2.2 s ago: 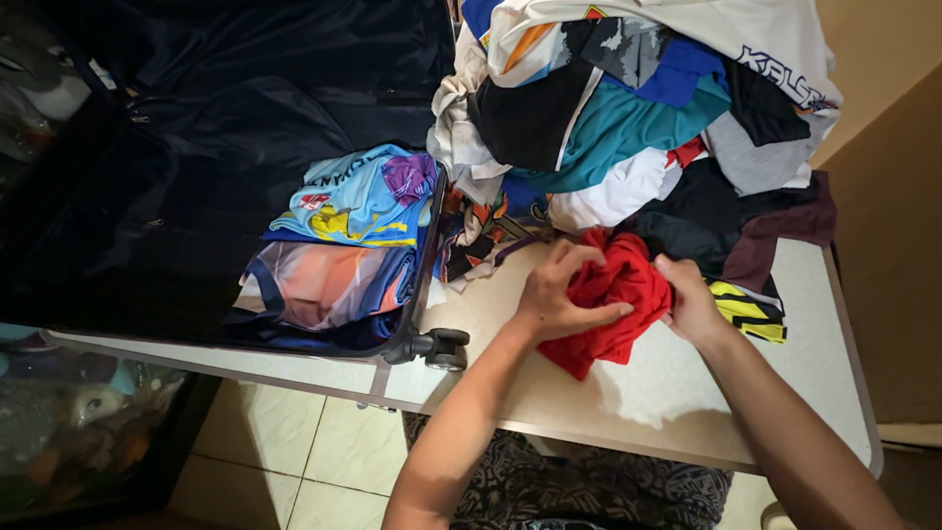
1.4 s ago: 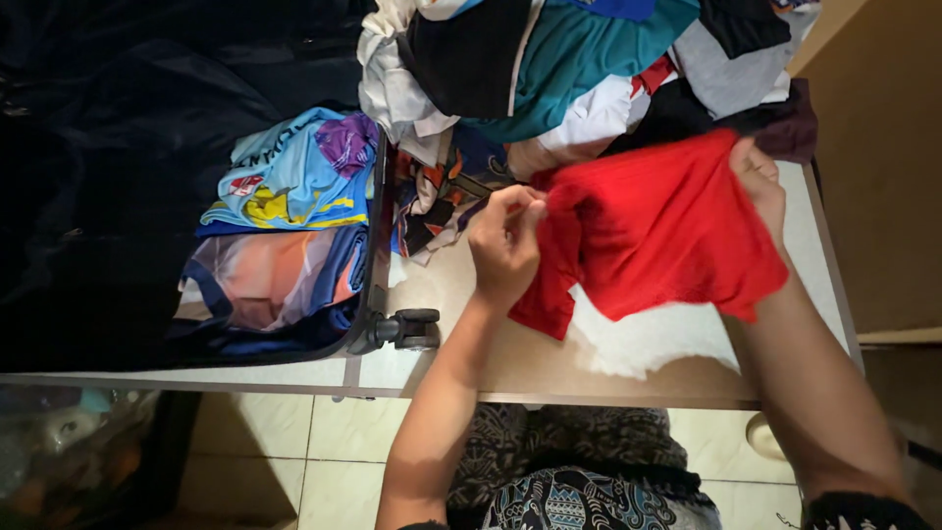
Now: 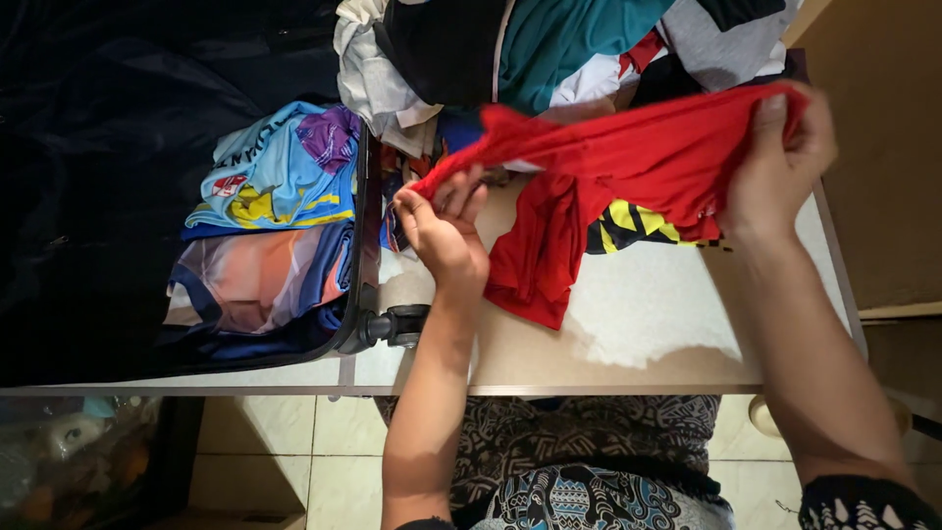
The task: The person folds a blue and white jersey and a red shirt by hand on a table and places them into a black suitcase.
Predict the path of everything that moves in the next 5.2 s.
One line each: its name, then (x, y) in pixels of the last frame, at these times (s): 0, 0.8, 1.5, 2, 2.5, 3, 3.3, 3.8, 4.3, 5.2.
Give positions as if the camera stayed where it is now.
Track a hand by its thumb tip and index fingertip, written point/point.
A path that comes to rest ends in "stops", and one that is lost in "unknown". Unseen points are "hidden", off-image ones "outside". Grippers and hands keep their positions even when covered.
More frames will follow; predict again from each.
red shirt: (611, 169) (583, 187) (596, 208) (676, 224) (584, 331) (601, 314) (599, 221) (618, 262) (619, 245) (615, 240)
left hand: (406, 185)/(428, 172) (569, 217)/(571, 202) (556, 257)/(530, 211) (336, 251)/(351, 220) (313, 376)/(324, 374) (231, 309)/(231, 276) (196, 149)/(207, 156) (447, 206)/(450, 193) (574, 333)/(559, 335) (556, 318)/(542, 326)
right hand: (766, 98)/(752, 96) (665, 155)/(677, 103) (762, 151)/(764, 155) (880, 194)/outside (853, 269)/(868, 230) unknown

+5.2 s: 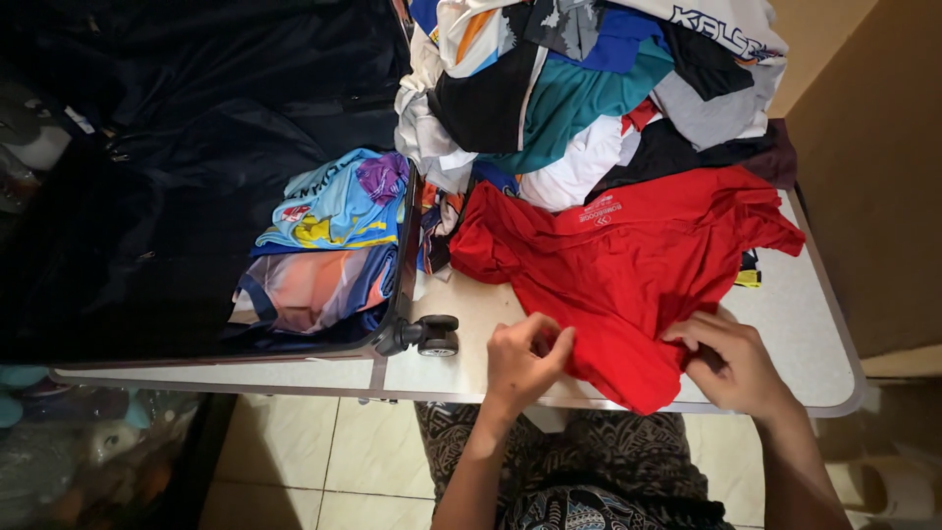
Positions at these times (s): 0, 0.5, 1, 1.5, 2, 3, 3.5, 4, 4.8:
left hand: (572, 329)/(559, 336) (586, 344)/(569, 344) (571, 331)/(566, 317) (559, 336)/(559, 309) (557, 344)/(556, 323) (560, 339)/(553, 327) (555, 337)/(542, 318) (579, 364)/(570, 350) (563, 328)/(574, 298)
right hand: (687, 358)/(668, 336) (693, 333)/(675, 312) (777, 301)/(779, 291) (703, 319)/(722, 306) (687, 331)/(675, 309) (616, 367)/(623, 318) (637, 358)/(658, 339) (626, 336)/(641, 331) (777, 321)/(809, 308)

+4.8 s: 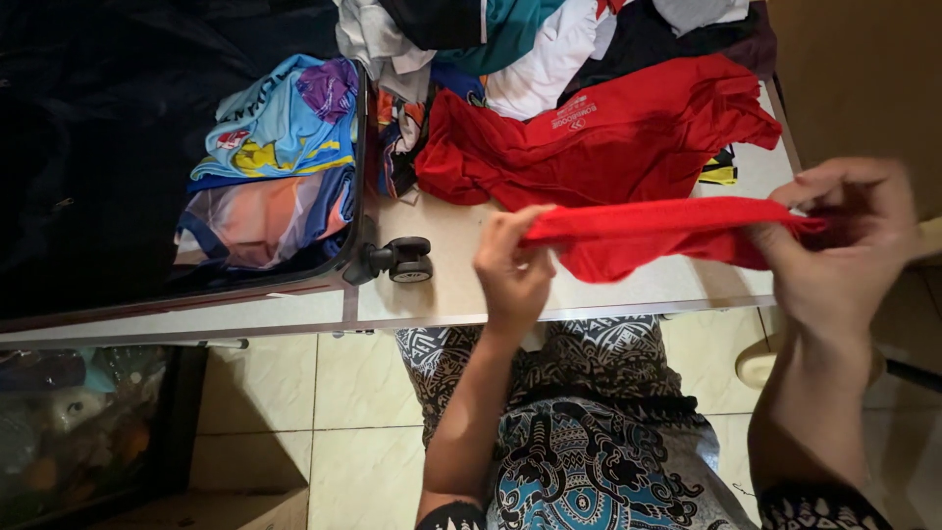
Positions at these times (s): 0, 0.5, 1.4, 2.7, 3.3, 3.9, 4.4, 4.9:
red shirt: (611, 169) (603, 164) (629, 184) (608, 224) (538, 158) (595, 190) (647, 210) (594, 216)
left hand: (540, 242)/(550, 208) (667, 301)/(637, 277) (424, 274)/(413, 276) (504, 284)/(497, 254) (291, 330)/(263, 343) (393, 236)/(290, 302) (483, 280)/(469, 242) (485, 281)/(480, 259)
right hand: (760, 209)/(795, 190) (658, 272)/(680, 268) (866, 158)/(887, 162) (681, 238)/(693, 199) (797, 18)/(781, 8) (731, 245)/(743, 150) (784, 194)/(786, 145) (668, 235)/(663, 209)

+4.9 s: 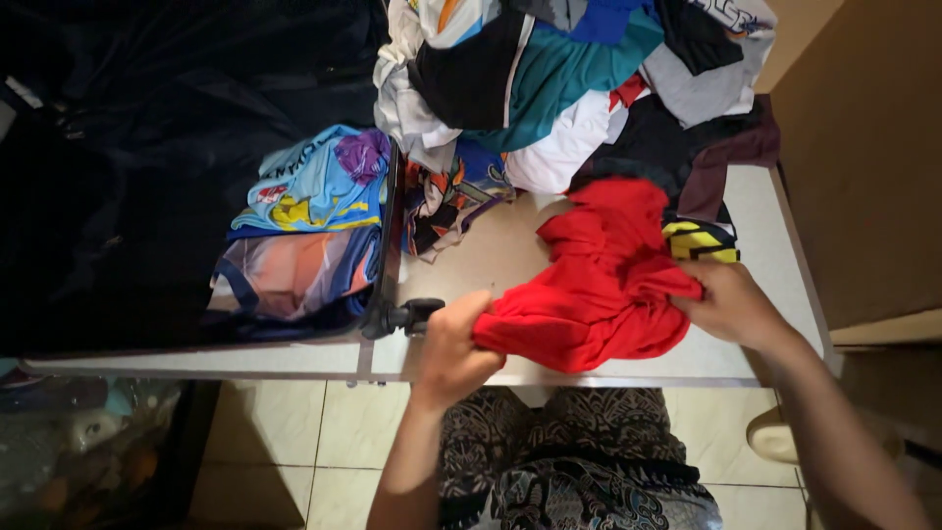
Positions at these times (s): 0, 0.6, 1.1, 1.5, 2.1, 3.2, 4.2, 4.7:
red shirt: (603, 280) (581, 174) (589, 84) (661, 288) (597, 272) (586, 273) (600, 282) (593, 283)
left hand: (496, 340)/(493, 320) (399, 99)/(385, 126) (361, 49)/(335, 69) (435, 291)/(425, 289) (443, 319)/(446, 299) (621, 386)/(622, 359) (625, 377)/(623, 362) (614, 372)/(626, 346)
right hand: (676, 298)/(671, 273) (841, 114)/(847, 83) (837, 90)/(837, 61) (825, 231)/(812, 211) (747, 304)/(742, 290) (707, 274)/(732, 249) (753, 280)/(751, 282) (741, 267)/(766, 236)

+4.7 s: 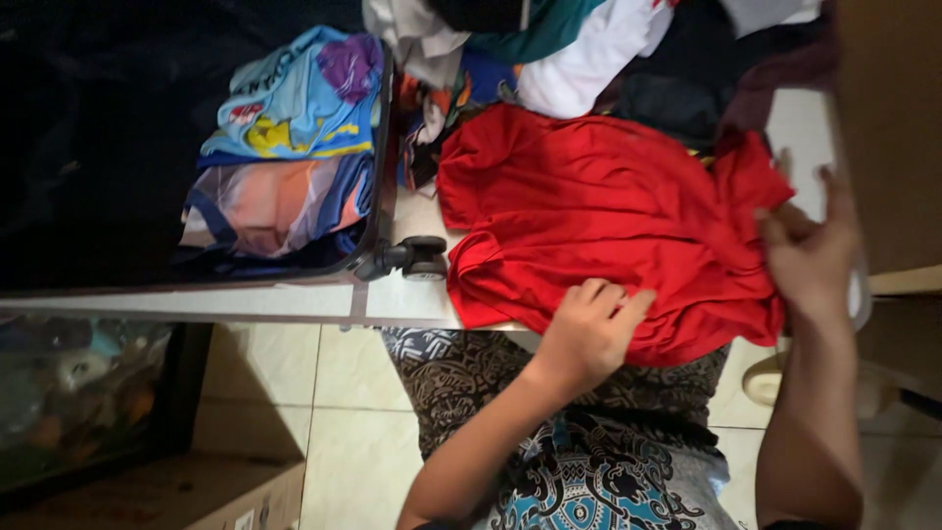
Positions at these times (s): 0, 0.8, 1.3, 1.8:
red shirt: (611, 228) (637, 227) (640, 239) (686, 204)
left hand: (628, 321)/(644, 295) (521, 176)/(505, 167) (482, 157)/(454, 130) (511, 159)/(483, 128)
right hand: (775, 214)/(807, 181) (777, 209)/(796, 210) (791, 154)/(800, 138) outside

